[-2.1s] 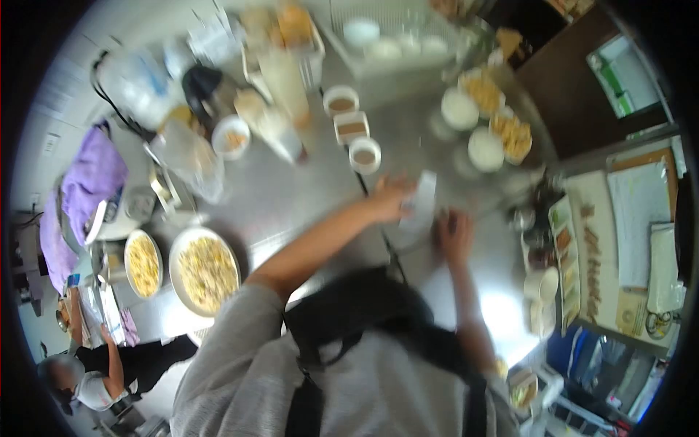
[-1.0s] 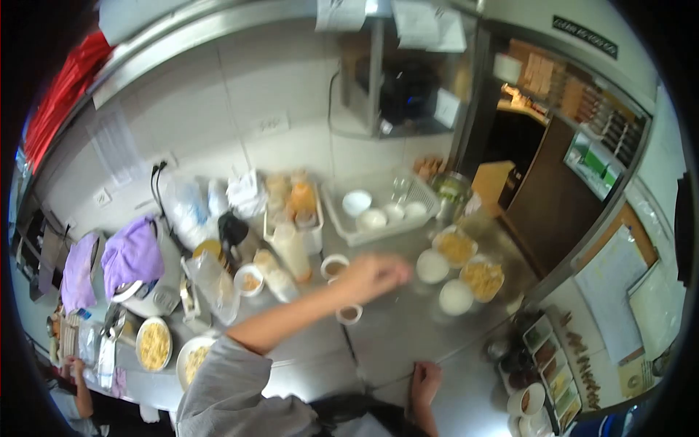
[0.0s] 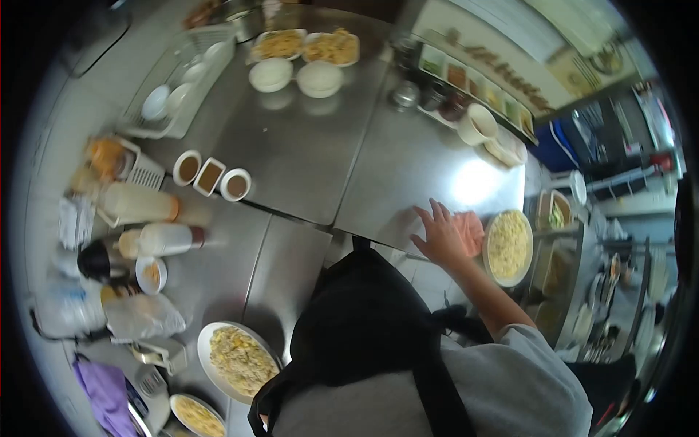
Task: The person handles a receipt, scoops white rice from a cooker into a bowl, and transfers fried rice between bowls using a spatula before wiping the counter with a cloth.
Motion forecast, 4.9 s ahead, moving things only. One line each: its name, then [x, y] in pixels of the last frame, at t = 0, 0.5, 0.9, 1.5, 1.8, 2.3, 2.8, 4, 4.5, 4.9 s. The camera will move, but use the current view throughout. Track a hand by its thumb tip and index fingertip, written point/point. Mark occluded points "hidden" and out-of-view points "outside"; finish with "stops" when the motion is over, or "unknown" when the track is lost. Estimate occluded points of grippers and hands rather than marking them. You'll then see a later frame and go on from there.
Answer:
large white bowl of fried rice: [240, 362] [348, 198] [417, 145] [398, 140] stops
large white bowl of fried rice: [508, 248] [508, 248] [508, 248] [511, 237] [489, 213] [477, 187] stops
pink cloth: [467, 233] [459, 223] [505, 196] [484, 195] [500, 193] [455, 230] [281, 282] [291, 246] stops
white rice paddle: hidden hidden hidden hidden hidden hidden hidden outside [343, 165] [411, 134]
left hand: [251, 379]/[244, 366] [305, 251]/[300, 232] [379, 175]/[375, 181] [488, 212]/[479, 214] [460, 200]/[451, 201] [460, 253]/[455, 253] outside outside [326, 288]/[323, 271] [376, 164]/[352, 150]
right hand: [415, 238]/[419, 208] [458, 233]/[466, 214] [524, 188]/[514, 188] [498, 188]/[488, 191] [518, 189]/[506, 185] [464, 230]/[454, 218] [249, 371]/[222, 353] [235, 424]/[228, 414] [375, 204]/[377, 169] [443, 142]/[429, 128]

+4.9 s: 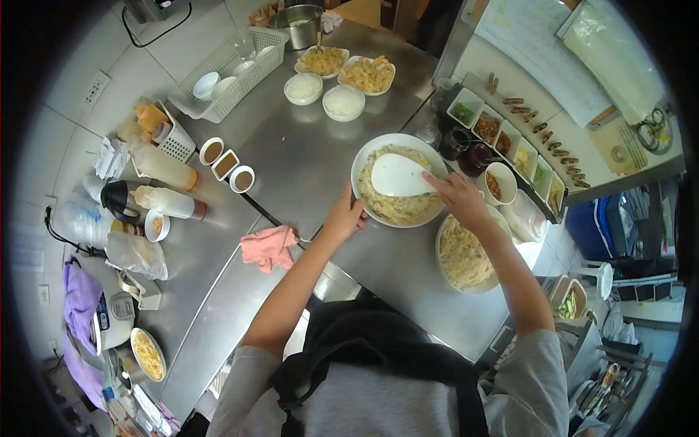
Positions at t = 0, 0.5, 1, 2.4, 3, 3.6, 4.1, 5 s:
white rice paddle: [406, 177] [429, 157] [419, 177] [479, 242] [512, 262] [509, 291] [490, 279] [483, 225]
left hand: [364, 198]/[349, 178] [361, 199]/[350, 177] [363, 199]/[355, 181] [440, 255]/[437, 227] [440, 255]/[433, 231] [444, 272]/[435, 240] [445, 271]/[432, 237] [374, 215]/[357, 193]
right hand: [440, 193]/[427, 174] [456, 182]/[450, 163] [448, 198]/[444, 181] [504, 253]/[496, 237] [522, 288]/[523, 272] [527, 312]/[517, 320] [503, 297]/[486, 307] [503, 250]/[485, 263]

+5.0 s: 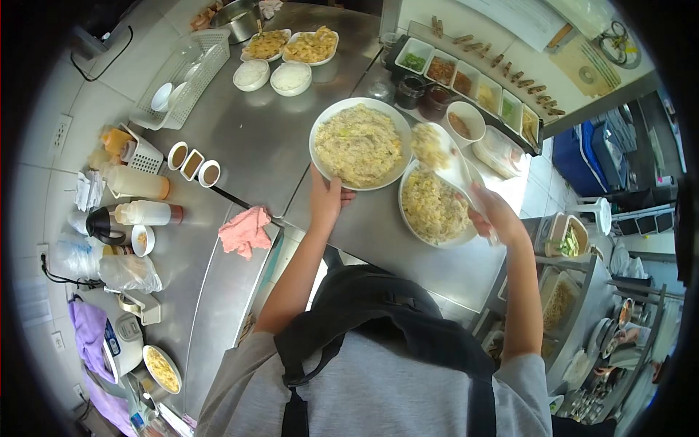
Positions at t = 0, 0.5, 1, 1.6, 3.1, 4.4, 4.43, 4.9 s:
pink cloth: [245, 232] [238, 231] [240, 127] [247, 236] [226, 270] [211, 286] [211, 286] [197, 297]
white rice paddle: [448, 162] [383, 135] [357, 132] [408, 166] [449, 179] [454, 217] [442, 217] [137, 383]
left hand: [337, 177]/[317, 159] [262, 221]/[257, 199] [225, 125]/[216, 125] [234, 243]/[234, 231] [255, 279]/[240, 262] [305, 313]/[303, 301] [305, 317]/[303, 304] [152, 387]/[152, 375]
right hand: [475, 183]/[460, 201] [410, 164]/[411, 145] [386, 158]/[385, 138] [439, 205]/[439, 179] [483, 178]/[471, 164] [465, 255]/[470, 233] [449, 260]/[453, 237] [200, 328]/[182, 320]

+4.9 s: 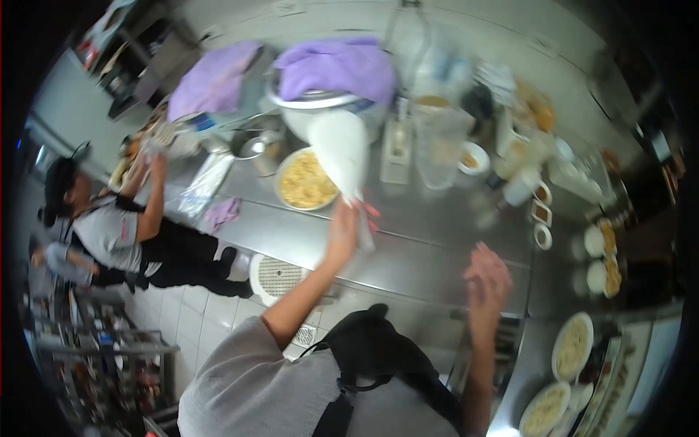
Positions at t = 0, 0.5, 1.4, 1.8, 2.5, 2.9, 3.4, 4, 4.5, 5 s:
large white bowl of fried rice: [572, 347] [572, 347] [572, 347] [572, 347] [572, 347] [572, 347] [566, 348] [548, 353] [553, 349] [554, 355]
large white bowl of fried rice: [545, 411] [545, 411] [545, 411] [546, 414] [537, 426] [546, 421] stops
pink cloth: [484, 265] [522, 273] outside [546, 436] outside outside [548, 378] [580, 348] [572, 384] [572, 384]
white rice paddle: [344, 164] [235, 117] hidden hidden hidden hidden hidden hidden hidden hidden
left hand: [354, 197]/[364, 195] [239, 135]/[238, 133] [554, 327]/[553, 325] [538, 397]/[546, 380] [547, 398]/[544, 393] [521, 412]/[510, 408] [555, 336]/[563, 319] [574, 329]/[579, 322] [565, 321]/[558, 320] [556, 340]/[546, 342]
right hand: [473, 284]/[483, 265] [526, 287]/[533, 279] outside [555, 436]/[554, 433] outside outside/[498, 433] [564, 383]/[563, 374] [586, 342]/[583, 338] [604, 435]/[601, 436] [603, 431]/[605, 429]

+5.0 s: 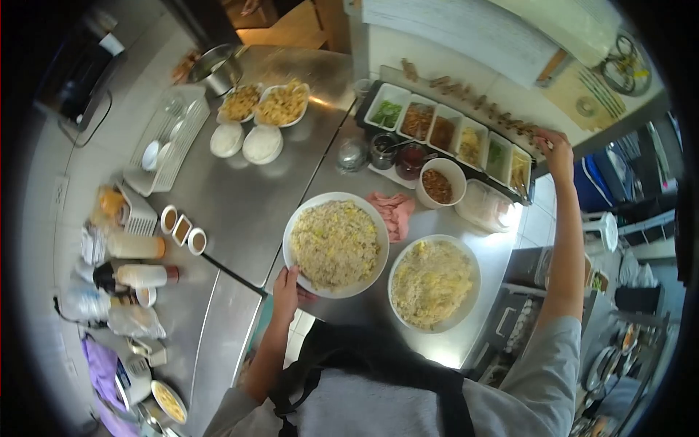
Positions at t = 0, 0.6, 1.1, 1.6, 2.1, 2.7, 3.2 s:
large white bowl of fried rice: [335, 245] [333, 246] [321, 245] stops
wooden clothespin: [541, 139] [360, 195] [341, 216] [341, 216] [341, 216] hidden hidden
left hand: [293, 265]/[302, 269] [299, 297]/[302, 282] [237, 328]/[235, 338] [186, 342]/[195, 342] [192, 340]/[197, 339] [188, 336]/[183, 328] [186, 322]/[181, 312]
right hand: [539, 138]/[539, 130] [364, 188]/[368, 181] [358, 183]/[358, 171] unknown

